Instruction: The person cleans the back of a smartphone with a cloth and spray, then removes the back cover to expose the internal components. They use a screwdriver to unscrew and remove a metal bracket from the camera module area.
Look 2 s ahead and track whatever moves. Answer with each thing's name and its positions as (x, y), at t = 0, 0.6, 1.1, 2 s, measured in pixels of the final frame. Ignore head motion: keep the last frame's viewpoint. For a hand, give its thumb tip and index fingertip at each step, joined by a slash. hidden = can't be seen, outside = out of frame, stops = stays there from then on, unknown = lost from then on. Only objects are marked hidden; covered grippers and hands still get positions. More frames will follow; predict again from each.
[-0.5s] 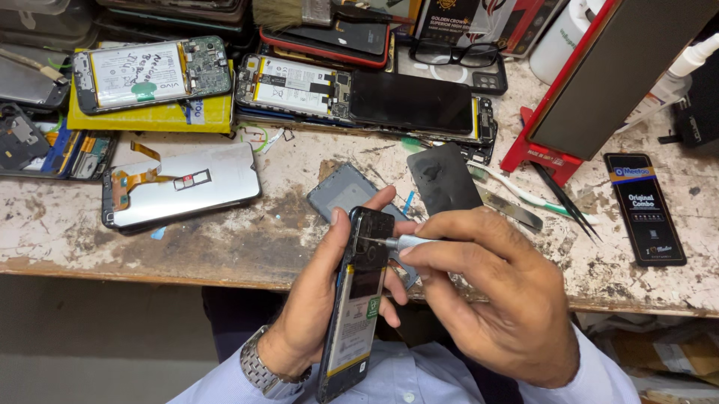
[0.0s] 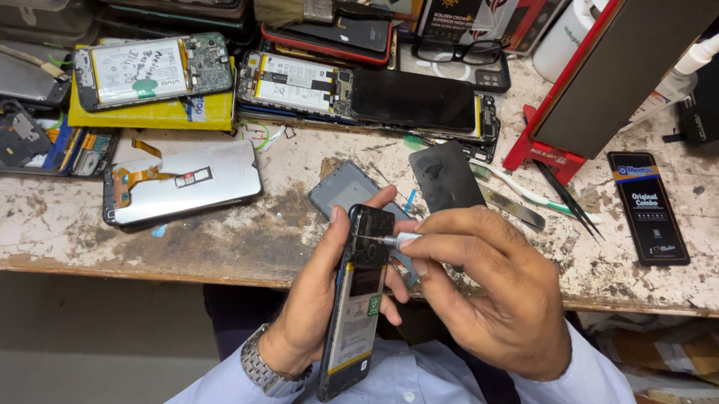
silver precision screwdriver: (409, 241) (408, 241) (425, 244) (417, 242)
right hand: (417, 258)/(414, 243) (417, 252)/(421, 230) (419, 261)/(425, 219) (418, 256)/(421, 220)

